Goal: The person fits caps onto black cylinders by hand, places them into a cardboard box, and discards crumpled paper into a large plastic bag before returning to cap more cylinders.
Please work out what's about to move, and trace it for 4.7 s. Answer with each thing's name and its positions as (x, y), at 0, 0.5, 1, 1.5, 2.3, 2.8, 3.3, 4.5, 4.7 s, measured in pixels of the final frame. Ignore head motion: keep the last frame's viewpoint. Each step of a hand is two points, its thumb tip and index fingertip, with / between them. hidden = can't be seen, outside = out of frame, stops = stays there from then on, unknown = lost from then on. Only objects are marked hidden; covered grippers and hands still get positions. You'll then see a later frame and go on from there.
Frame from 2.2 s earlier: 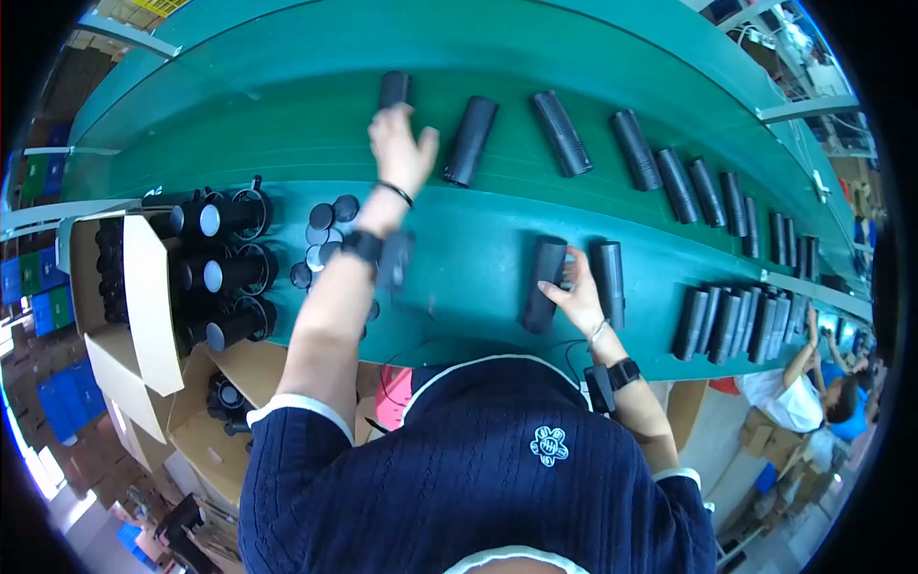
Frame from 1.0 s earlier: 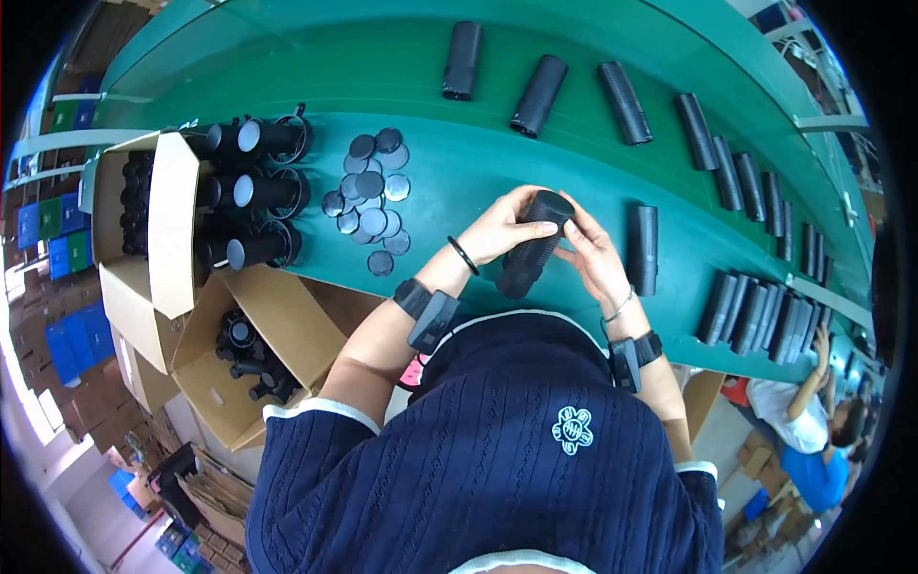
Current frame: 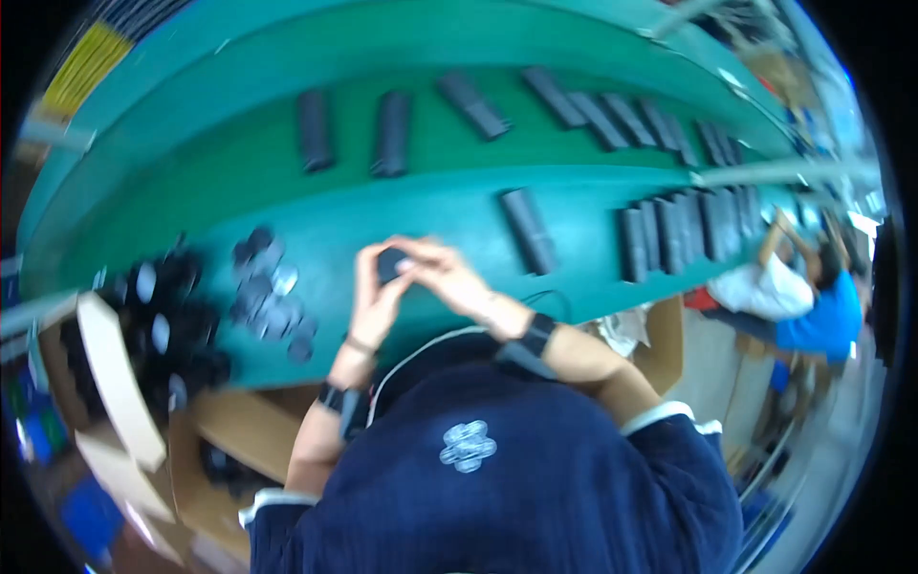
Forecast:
black cylinder: (392, 265) (398, 275) (390, 275) (317, 219) (289, 145) stops
black cylinder: (528, 231) (528, 231) (528, 231) (521, 228) (416, 241) (409, 269) (416, 285) (397, 278) (422, 256)
left hand: (411, 274)/(394, 248) (402, 276)/(390, 248) (401, 282)/(384, 255) (334, 227)/(297, 197) (413, 239)/(401, 209) (413, 271)/(403, 237) (439, 286)/(417, 237) (409, 283)/(394, 249) (419, 279)/(382, 223)
right hand: (404, 266)/(394, 246) (405, 253)/(392, 245) (397, 263)/(386, 247) (507, 227)/(530, 187) (415, 272)/(419, 218) (413, 253)/(397, 244) (443, 241)/(422, 231) (409, 270)/(395, 258) (418, 225)/(405, 216)

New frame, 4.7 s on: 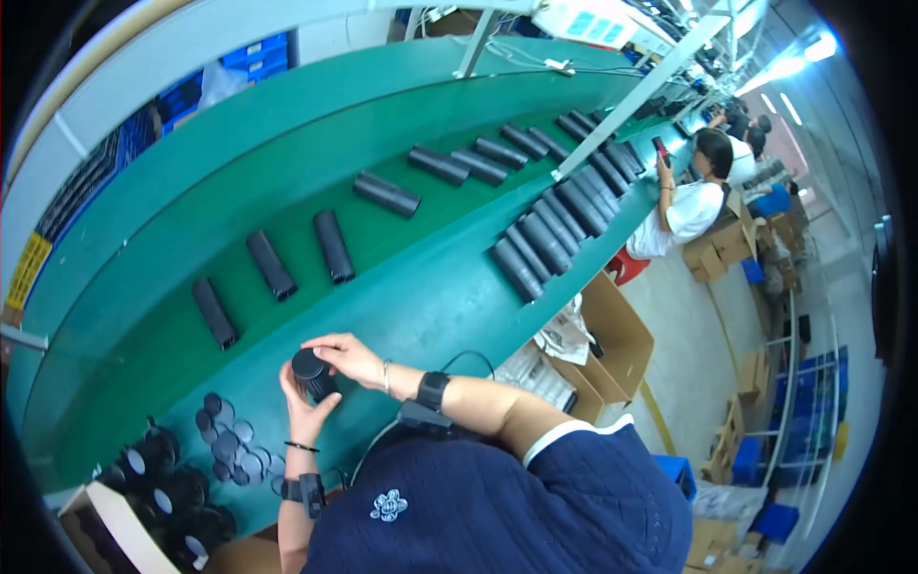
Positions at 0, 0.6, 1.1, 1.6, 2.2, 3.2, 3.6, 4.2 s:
black cylinder: (313, 375) (162, 359) (192, 322) (313, 368) hidden hidden hidden hidden
crumpled newspaper: (564, 333) (564, 333) (564, 333) (564, 333) (567, 341) (617, 442) (641, 555) outside
left hand: (337, 392)/(290, 360) (177, 360)/(153, 363) (206, 325)/(186, 310) (464, 403)/(463, 397) (538, 366)/(552, 333) (558, 464)/(553, 467) (592, 529)/(594, 528) (567, 437)/(563, 430)
right hand: (314, 350)/(303, 348) (427, 349)/(425, 355) (538, 476)/(538, 477) (527, 443)/(525, 440) (523, 441)/(527, 441) (576, 459)/(580, 461) outside outside

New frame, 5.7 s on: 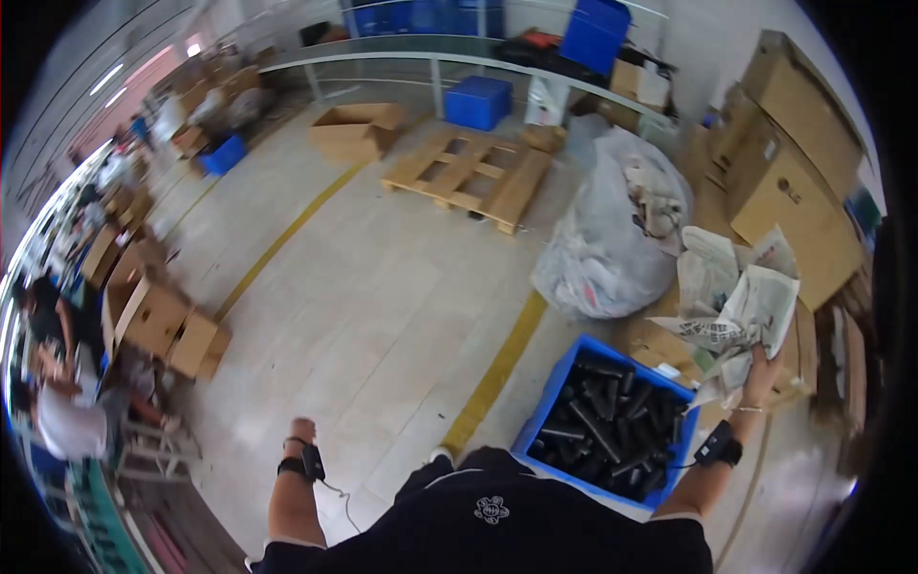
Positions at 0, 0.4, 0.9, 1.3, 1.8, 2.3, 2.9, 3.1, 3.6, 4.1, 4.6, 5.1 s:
crumpled newspaper: (732, 309) (764, 235) (700, 158) (667, 170) (671, 161) (686, 165) hidden hidden hidden hidden hidden hidden
large translucent plastic bag: (614, 230) (614, 230) (642, 236) (650, 226) (647, 223) (656, 241) (656, 241) (656, 241) hidden hidden hidden hidden
left hand: (327, 440)/(328, 442) (536, 192)/(538, 189) (639, 152)/(629, 144) (629, 136)/(630, 142) (636, 128)/(642, 132) (634, 120)/(632, 105) (599, 446)/(595, 453) (573, 532)/(568, 536) outside unknown
right hand: (765, 356)/(778, 337) (783, 279)/(795, 267) (706, 197)/(724, 200) (628, 214)/(624, 195) (617, 199)/(612, 191) (685, 281)/(685, 279) (423, 476)/(424, 472) (419, 507)/(418, 506) (371, 508)/(370, 505) outside outside outside

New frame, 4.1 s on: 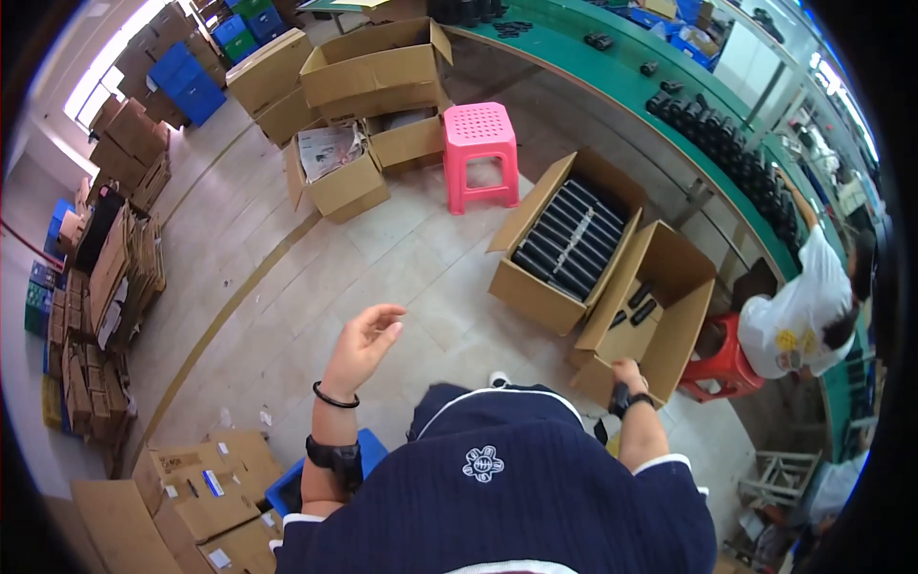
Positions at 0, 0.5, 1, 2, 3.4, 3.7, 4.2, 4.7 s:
bunch of black cylinders: hidden hidden hidden (596, 116) (576, 208) (575, 209) (580, 204) (607, 159)
black cylinder: hidden hidden hidden hidden hidden hidden (560, 220) (587, 179)
left hand: (402, 330)/(405, 318) (357, 172)/(359, 169) (451, 95)/(460, 92) (590, 92)/(599, 99) (568, 203)/(580, 207) (564, 211)/(576, 214) (572, 202)/(573, 216) (584, 147)/(600, 172)
right hand: (612, 367)/(609, 366) (531, 263)/(532, 264) (529, 312)/(529, 319) (494, 257)/(486, 258) (545, 234)/(547, 253) (555, 225)/(552, 248) (563, 216)/(562, 227) (579, 168)/(587, 197)

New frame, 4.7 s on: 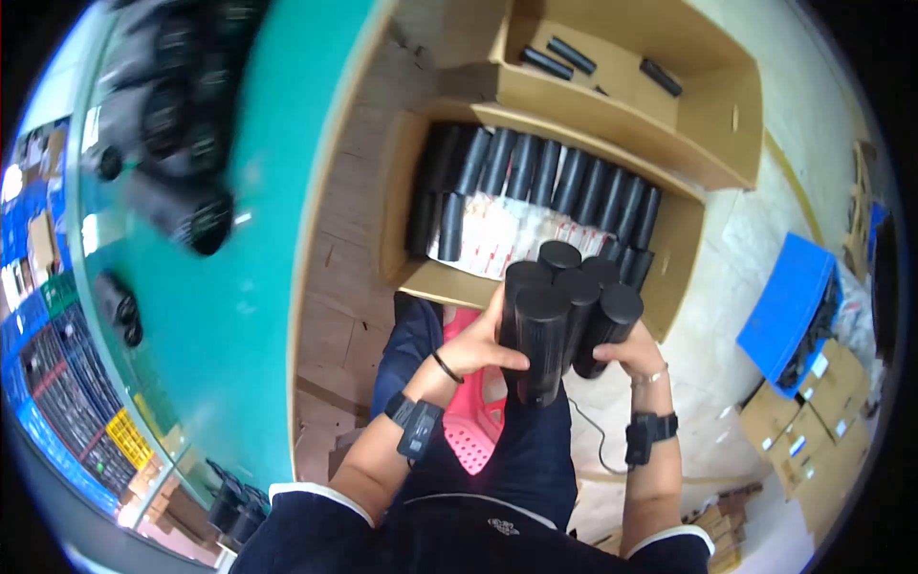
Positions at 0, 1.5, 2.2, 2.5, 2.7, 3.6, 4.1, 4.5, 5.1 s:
bunch of black cylinders: (565, 316) (193, 430) (160, 492) stops
black cylinder: (608, 327) (106, 474) (98, 501) (117, 550) (120, 549) (131, 550) (109, 374) (103, 509) (103, 509)
black cylinder: hidden (223, 440) (192, 480) (192, 480) (192, 480) (192, 480) (229, 440) (191, 481) (183, 521)
black cylinder: hidden (203, 435) (178, 463) stops
left hand: (527, 367)/(520, 271) (220, 421)/(223, 417) (176, 448)/(145, 416) (161, 482)/(124, 448) (175, 489)/(134, 465) (158, 477)/(154, 451) (211, 435)/(207, 419) (200, 480)/(186, 459) (193, 519)/(179, 496)
right hand: (593, 358)/(597, 286) (179, 386)/(176, 341) (168, 423)/(135, 368) (169, 459)/(129, 423) (177, 452)/(135, 429) (176, 476)/(135, 442) (141, 314)/(126, 306) (184, 463)/(185, 459) (214, 494)/(191, 467)

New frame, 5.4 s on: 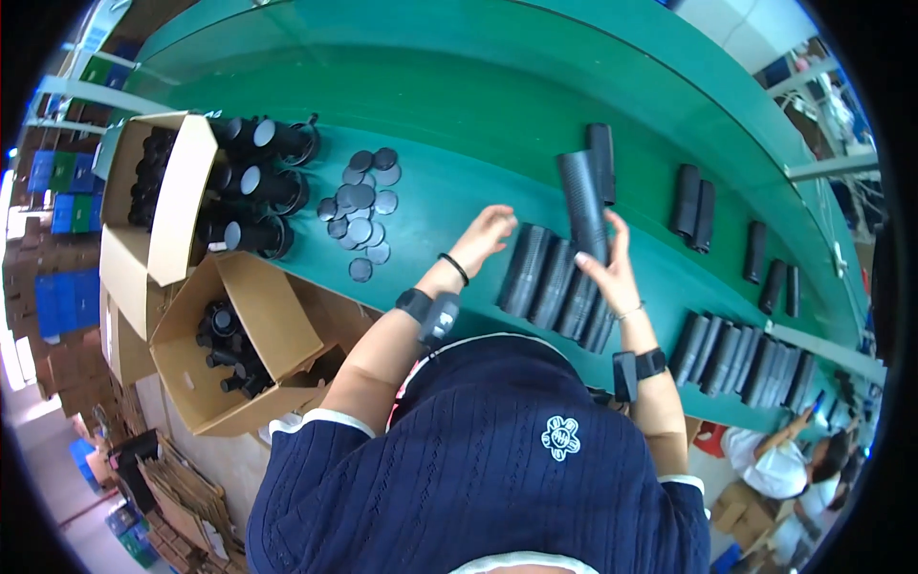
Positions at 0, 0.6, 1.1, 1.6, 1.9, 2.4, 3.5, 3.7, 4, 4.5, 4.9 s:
black cylinder: (584, 208) (575, 238) (655, 180) (645, 181) stops
black cylinder: (524, 270) (524, 270) (539, 260) (531, 237) (525, 229) (522, 236) (524, 235) (515, 249) (508, 253) (483, 253) (491, 251)
left hand: (509, 218)/(510, 208) (578, 244)/(572, 190) (545, 269)/(544, 227) (539, 273)/(537, 222) (527, 256)/(533, 220) (530, 269)/(531, 221) (539, 265)/(537, 221) (536, 276)/(535, 228) (534, 281)/(532, 235) (529, 283)/(534, 238) (509, 262)/(515, 227)
right hand: (577, 263)/(601, 213) (559, 287)/(589, 238) (649, 205)/(671, 195) (549, 241)/(543, 229) (542, 243)/(535, 222) (523, 267)/(534, 217) (529, 264)/(547, 222) (529, 273)/(544, 228) (522, 278)/(531, 234) (534, 281)/(534, 238) (524, 269)/(522, 229)

